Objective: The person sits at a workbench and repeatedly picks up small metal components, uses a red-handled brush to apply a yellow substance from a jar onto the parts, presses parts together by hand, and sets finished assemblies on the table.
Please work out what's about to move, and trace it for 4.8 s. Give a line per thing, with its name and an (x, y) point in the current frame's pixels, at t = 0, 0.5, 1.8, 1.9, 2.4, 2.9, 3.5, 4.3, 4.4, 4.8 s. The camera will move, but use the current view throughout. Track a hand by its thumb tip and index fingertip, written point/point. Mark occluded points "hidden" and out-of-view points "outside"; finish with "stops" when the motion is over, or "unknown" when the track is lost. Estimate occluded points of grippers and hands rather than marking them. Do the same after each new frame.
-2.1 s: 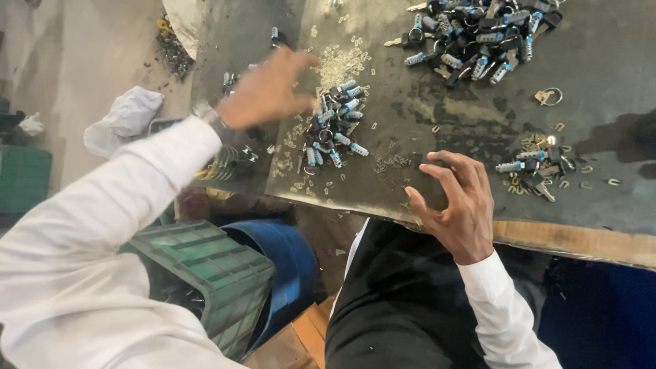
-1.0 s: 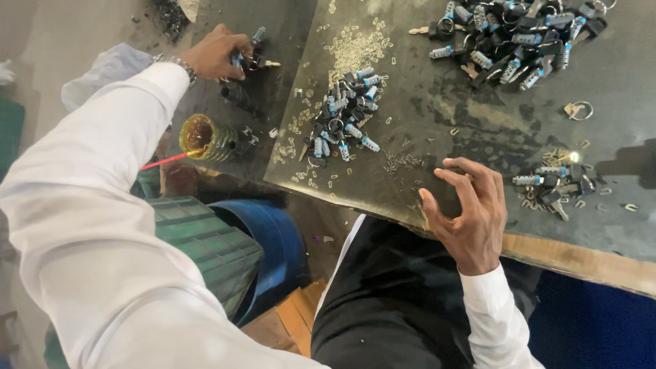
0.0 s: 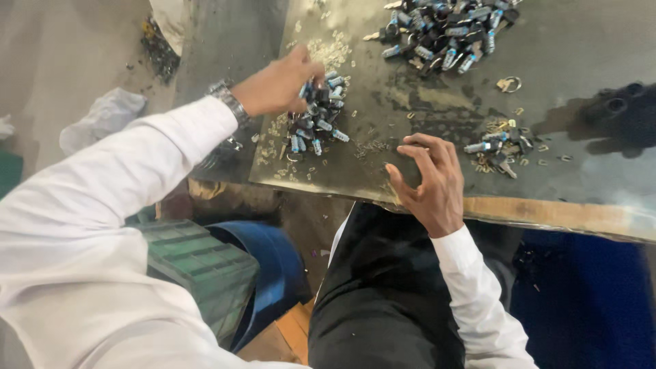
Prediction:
bunch of lock cylinders with keys: (313, 90) (324, 104) hidden hidden hidden hidden hidden hidden hidden hidden
lock cylinder with black keys: hidden (301, 76) (435, 269) (435, 274) (433, 263) (421, 265) (404, 262) (393, 272) (395, 276) (375, 264)
left hand: (310, 106)/(324, 78) (314, 87)/(297, 74) (408, 225)/(407, 201) (425, 230)/(422, 192) (403, 225)/(405, 197) (406, 224)/(407, 202) (389, 259)/(388, 250) (374, 268)/(371, 252) (325, 249)/(328, 245) (127, 178)/(115, 172)
right hand: (391, 166)/(402, 148) (393, 166)/(406, 147) (429, 271)/(439, 264) (431, 279)/(440, 271) (432, 273)/(427, 256) (414, 273)/(422, 263) (402, 275)/(410, 267) (395, 284)/(404, 275) (389, 286)/(396, 275) (375, 276)/(377, 263)

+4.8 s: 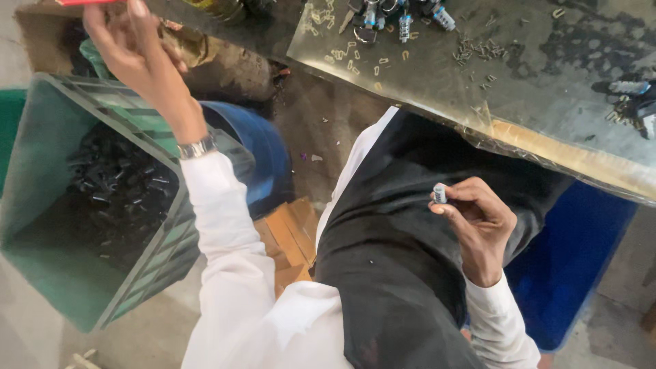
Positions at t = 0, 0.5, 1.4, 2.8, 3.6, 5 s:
red-handled brush: (94, 1) (121, 10) (380, 146) (337, 127) outside outside
lock cylinder with black keys: (439, 194) (433, 197) (457, 201) (472, 200) (563, 232) hidden
left hand: outside outside (366, 126)/(370, 132) (309, 109)/(322, 117) (360, 66)/(360, 56) (468, 179)/(464, 152)
right hand: (435, 206)/(443, 194) (427, 207)/(434, 194) (451, 214)/(463, 201) (467, 215)/(471, 204) (583, 231)/(605, 227) (462, 186)/(483, 173)

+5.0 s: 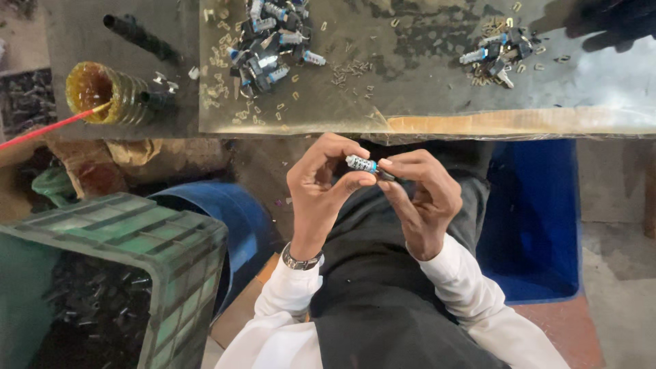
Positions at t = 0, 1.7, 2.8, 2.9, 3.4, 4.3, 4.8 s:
lock cylinder with black keys: hidden hidden hidden hidden (281, 65) (403, 184) (407, 167)
left hand: (375, 173)/(363, 153) (364, 159)/(367, 160) (305, 114)/(310, 108) (300, 98)/(309, 88) (301, 75)/(291, 62) (363, 137)/(357, 118) (367, 155)/(361, 147)
right hand: (378, 180)/(387, 164) outside (354, 347)/(320, 315) (352, 288)/(322, 255) (391, 213)/(384, 191) (398, 189)/(387, 191) (382, 169)/(383, 163)

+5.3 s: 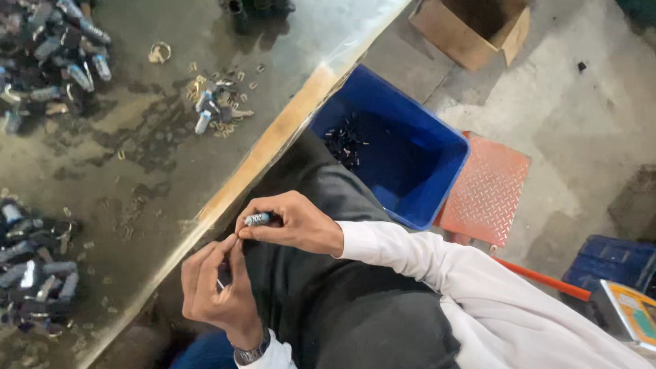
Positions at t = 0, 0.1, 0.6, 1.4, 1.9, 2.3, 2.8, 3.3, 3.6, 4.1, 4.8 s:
red-handled brush: hidden hidden hidden hidden hidden hidden hidden outside outside (167, 327) (177, 307)
lock cylinder with black keys: (260, 219) (261, 212) (202, 224) (235, 238) (244, 255) (248, 254) (251, 264) (244, 284) (245, 283) (239, 265) (240, 254)
left hand: (234, 236)/(226, 236) (235, 231)/(228, 231) (174, 254)/(180, 255) (212, 270)/(203, 269) (232, 263)/(220, 265) (242, 264)/(228, 267) outside outside outside outside/(138, 350) (122, 346)/(145, 328)
right hand: (246, 235)/(240, 228) (248, 229)/(241, 220) (198, 231)/(190, 215) (241, 243)/(233, 233) (258, 260)/(255, 247) (260, 259)/(255, 246) (257, 270)/(252, 260) (254, 288)/(245, 281) (253, 288)/(247, 280) (247, 267)/(245, 260) (248, 257)/(245, 249)

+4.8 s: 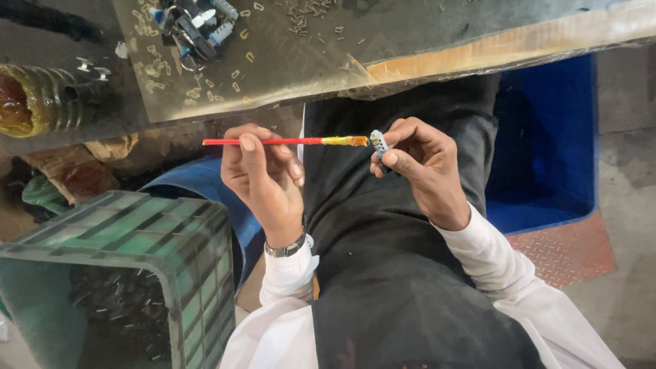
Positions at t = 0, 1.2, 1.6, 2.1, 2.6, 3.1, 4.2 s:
red-handled brush: (286, 141) outside stops
pair of lock cylinders on a key ring: hidden hidden (265, 78) (362, 138) (391, 138) (401, 131) (404, 144)
left hand: (243, 139)/(262, 139) (211, 29)/(193, 6) (249, 73)/(231, 65) (363, 143)/(349, 125) (371, 84)/(354, 42) (366, 130)/(362, 123) (390, 149)/(381, 142)
right hand: (384, 154)/(386, 143) (421, 151)/(420, 137) (361, 160)/(373, 115) (359, 157)/(360, 128) (397, 143)/(388, 135) (414, 131)/(399, 129) (400, 146)/(419, 147)

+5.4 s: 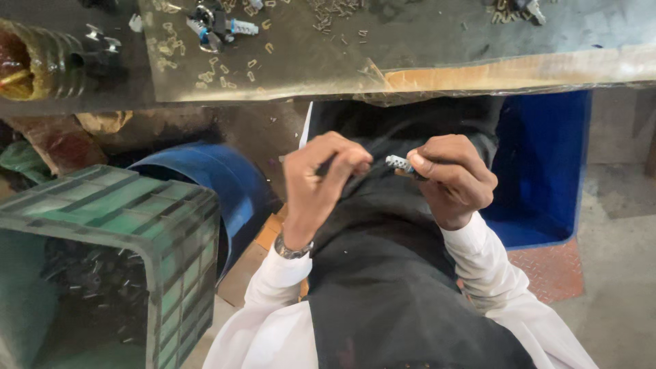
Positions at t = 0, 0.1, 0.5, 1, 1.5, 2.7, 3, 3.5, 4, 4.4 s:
red-handled brush: outside outside outside outside (264, 164) (263, 153) (97, 155) outside stops
pair of lock cylinders on a key ring: (402, 164) (402, 160) (393, 150) (371, 161) (383, 156) (380, 153) (395, 146) (397, 131) (436, 131) (440, 136)
left hand: (355, 147)/(359, 156) (295, 135)/(305, 140) outside outside (217, 168)/(236, 159) (229, 157)/(243, 149) (51, 202)/(83, 175) (248, 142)/(244, 131) (412, 155)/(406, 122) (398, 148)/(393, 131)
right hand: (403, 158)/(418, 159) (395, 160)/(417, 156) (392, 156)/(403, 138) (374, 169)/(379, 147) (383, 165)/(396, 145) (382, 159)/(395, 144) (394, 147)/(406, 135) (397, 139)/(403, 123) (459, 133)/(458, 120) (476, 138)/(484, 123)

